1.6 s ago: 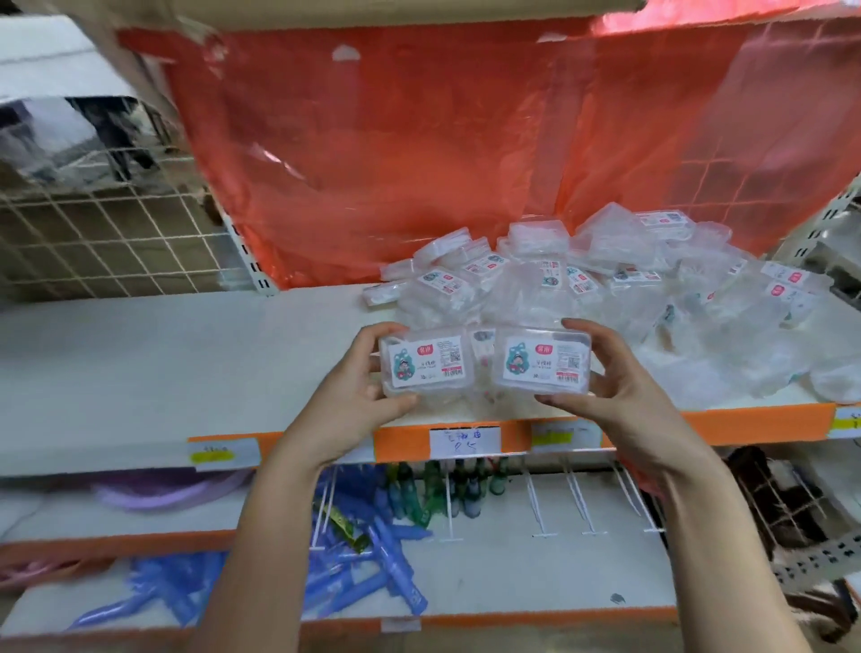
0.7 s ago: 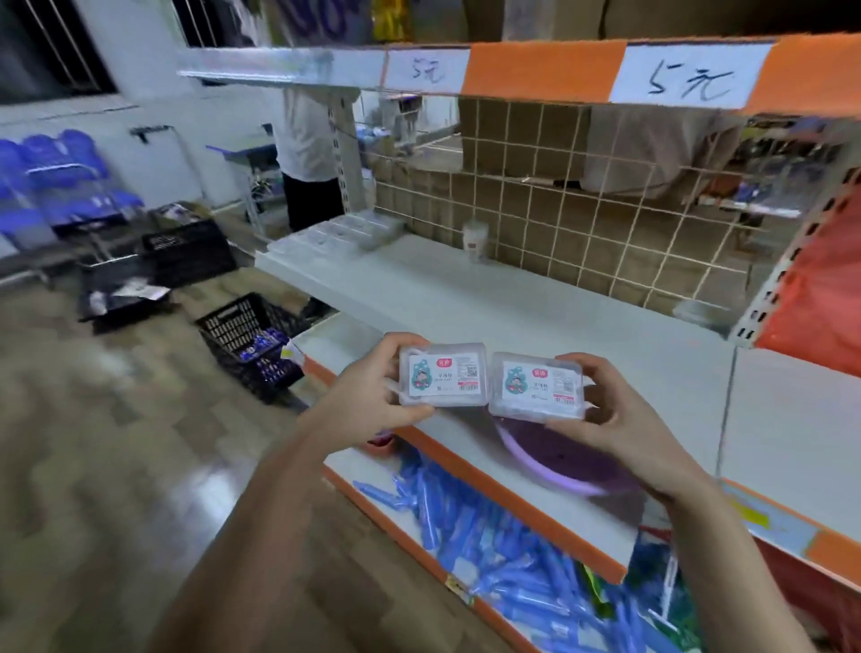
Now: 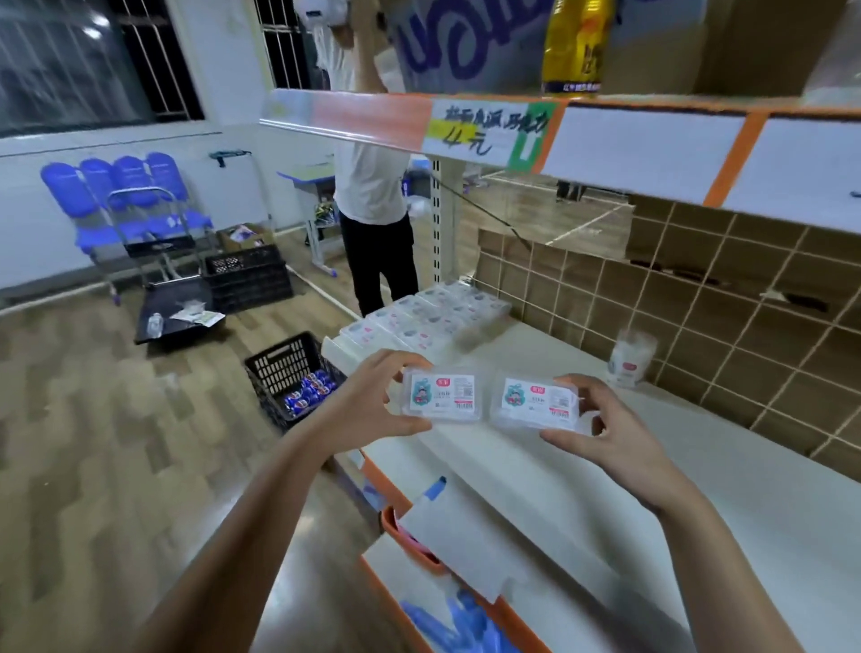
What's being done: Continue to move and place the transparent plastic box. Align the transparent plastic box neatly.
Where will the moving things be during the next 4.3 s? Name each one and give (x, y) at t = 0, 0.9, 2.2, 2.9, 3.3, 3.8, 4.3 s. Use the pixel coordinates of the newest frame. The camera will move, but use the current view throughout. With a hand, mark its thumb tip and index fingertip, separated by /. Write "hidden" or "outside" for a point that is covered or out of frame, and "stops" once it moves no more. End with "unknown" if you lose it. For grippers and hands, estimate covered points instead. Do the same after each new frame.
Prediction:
clear rectangular plastic box: (441, 394) (421, 386) (419, 397) (419, 397) hidden hidden hidden
clear rectangular plastic box: (537, 404) (450, 344) (519, 318) (515, 316) (515, 316) hidden hidden
left hand: (428, 419)/(431, 362) (384, 365)/(411, 331) (455, 319)/(470, 312) (539, 366)/(558, 358) (819, 643)/(826, 587) unknown
right hand: (538, 433)/(553, 385) (451, 367)/(474, 339) (516, 335)/(552, 322) (570, 374)/(581, 355) outside unknown

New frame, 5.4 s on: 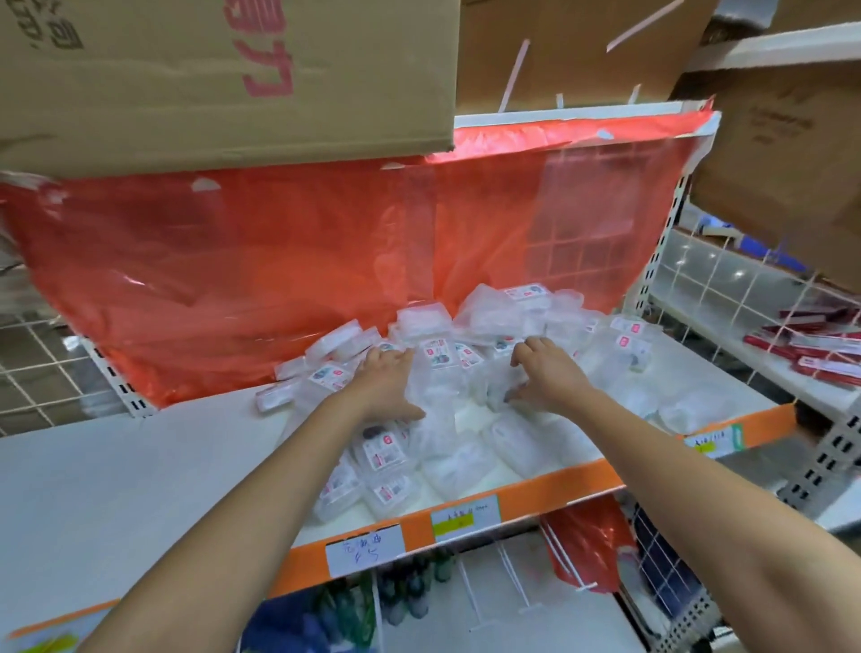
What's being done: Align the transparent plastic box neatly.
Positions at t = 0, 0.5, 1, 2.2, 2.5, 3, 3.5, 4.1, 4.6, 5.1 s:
clear rectangular plastic box: (410, 378) (413, 348) (404, 391) (161, 516) outside outside outside outside outside outside
clear rectangular plastic box: (509, 364) (509, 349) (489, 386) (295, 493) outside outside outside outside outside outside
left hand: (423, 411)/(409, 342) (419, 363)/(412, 330) (363, 373)/(383, 365) (180, 516)/(181, 475) outside outside outside outside outside outside
right hand: (504, 394)/(514, 359) (497, 336)/(499, 331) (490, 394)/(496, 360) (317, 542)/(304, 459) outside/(43, 564) outside outside outside outside outside

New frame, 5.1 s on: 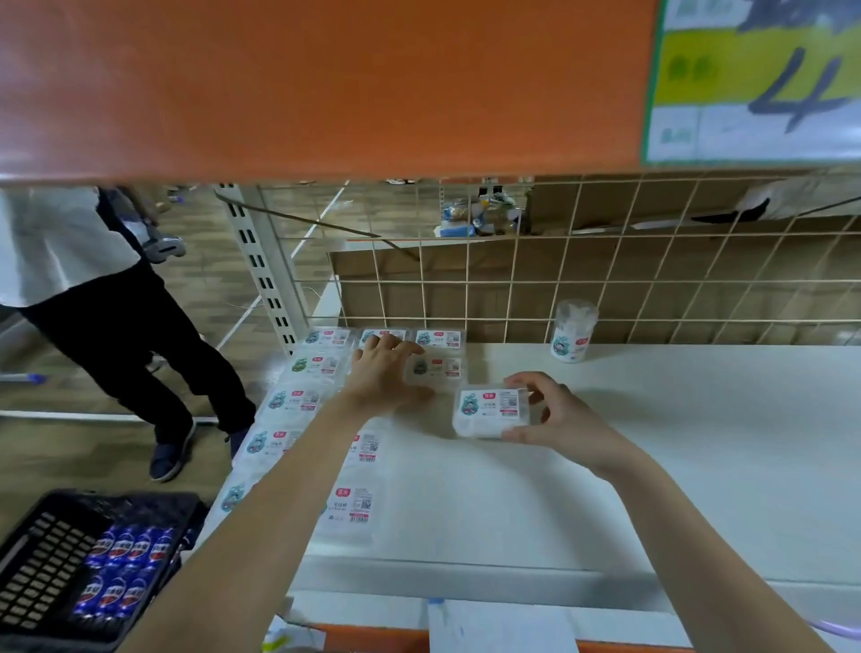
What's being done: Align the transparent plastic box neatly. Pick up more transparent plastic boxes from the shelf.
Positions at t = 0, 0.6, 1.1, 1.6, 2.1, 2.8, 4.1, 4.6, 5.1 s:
clear rectangular plastic box: (490, 411) (433, 406) (425, 408) stops
left hand: (434, 385)/(421, 343) (391, 387)/(393, 358) (420, 392)/(428, 363) (681, 454)/(665, 420) outside outside outside outside outside
right hand: (499, 432)/(503, 380) (438, 432)/(460, 380) (444, 426)/(458, 376) (685, 463)/(687, 428) outside outside outside outside outside

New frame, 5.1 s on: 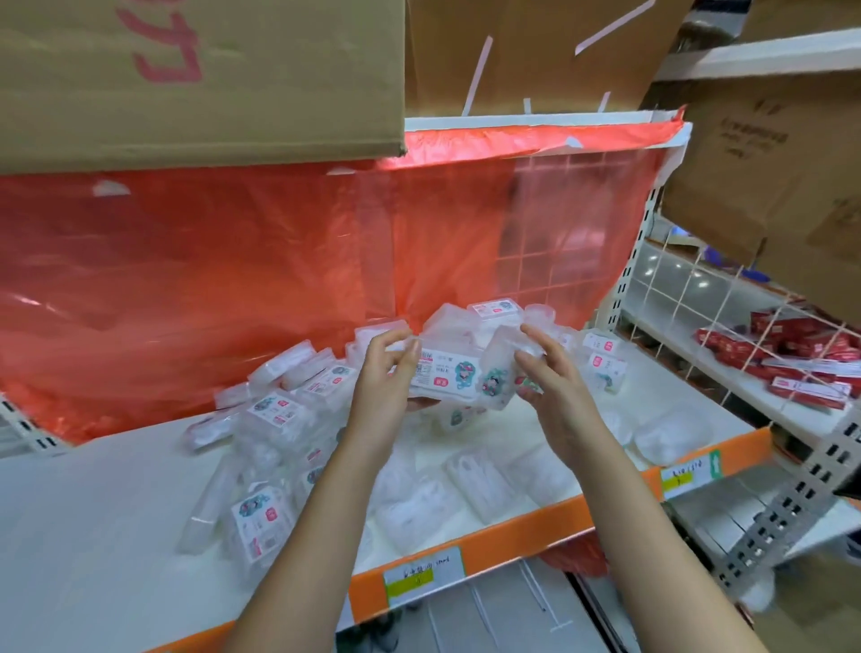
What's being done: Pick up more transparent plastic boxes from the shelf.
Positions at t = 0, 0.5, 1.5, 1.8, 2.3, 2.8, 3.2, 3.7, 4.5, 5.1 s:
clear rectangular plastic box: (445, 373) (436, 403) (282, 444) outside outside outside outside outside outside outside
clear round plastic container: (503, 368) (469, 405) (375, 406) (173, 468) outside outside outside outside outside outside
left hand: (415, 341)/(418, 332) (431, 362)/(416, 371) (304, 477)/(275, 413) (45, 568)/(4, 482) outside outside outside outside outside outside
right hand: (513, 355)/(512, 323) (477, 379)/(482, 356) (360, 435)/(358, 399) (142, 513)/(152, 464) outside outside outside outside outside outside

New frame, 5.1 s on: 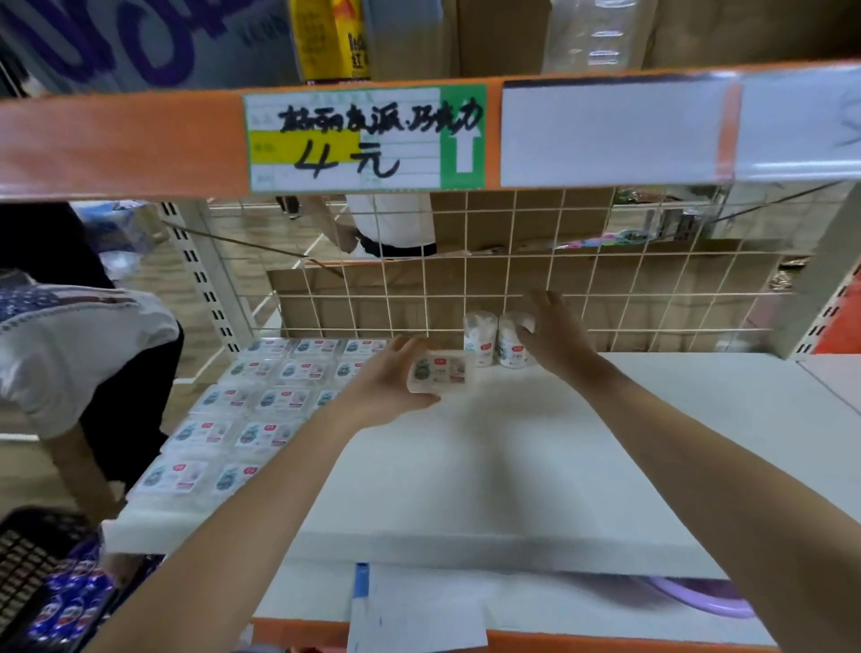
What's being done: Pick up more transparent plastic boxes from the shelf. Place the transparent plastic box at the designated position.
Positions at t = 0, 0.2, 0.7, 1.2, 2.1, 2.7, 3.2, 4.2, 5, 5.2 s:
clear rectangular plastic box: (441, 372) (401, 387) (353, 443) (328, 444) (330, 440) hidden hidden hidden hidden hidden
left hand: (437, 396)/(436, 345) (402, 412)/(402, 357) (353, 460)/(348, 409) (327, 455)/(323, 410) (670, 431)/(652, 409) outside outside outside outside outside
right hand: (521, 325)/(526, 296) (457, 335)/(457, 309) (419, 381)/(416, 364) (424, 402)/(418, 385) (741, 447)/(728, 407) outside outside outside outside outside

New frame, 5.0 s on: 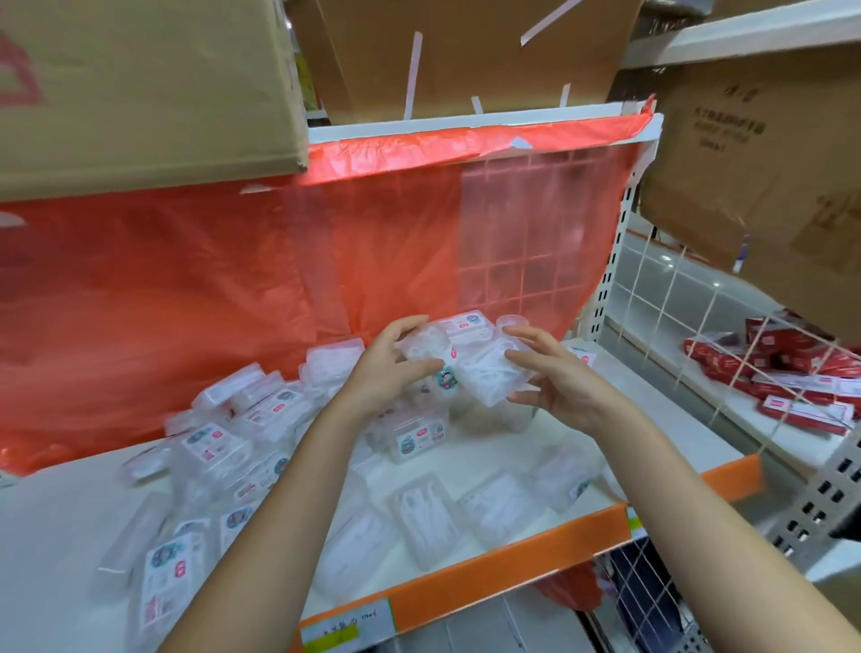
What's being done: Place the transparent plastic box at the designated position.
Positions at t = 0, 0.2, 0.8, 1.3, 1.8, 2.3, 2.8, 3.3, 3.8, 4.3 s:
clear round plastic container: (432, 361) (427, 366) (443, 382) (418, 378) (411, 375) (232, 420) outside hidden hidden hidden
clear rectangular plastic box: (492, 370) (482, 370) (501, 377) (485, 371) (484, 382) (321, 423) outside outside outside outside
left hand: (446, 362)/(435, 315) (435, 361)/(424, 322) (445, 382)/(443, 347) (417, 376)/(409, 339) (403, 368)/(401, 338) (224, 404)/(223, 361) outside unknown
right hand: (504, 353)/(499, 329) (495, 381)/(480, 342) (515, 327)/(481, 351) (489, 380)/(482, 370) (481, 362)/(467, 372) (332, 430)/(324, 389) outside outside outside outside

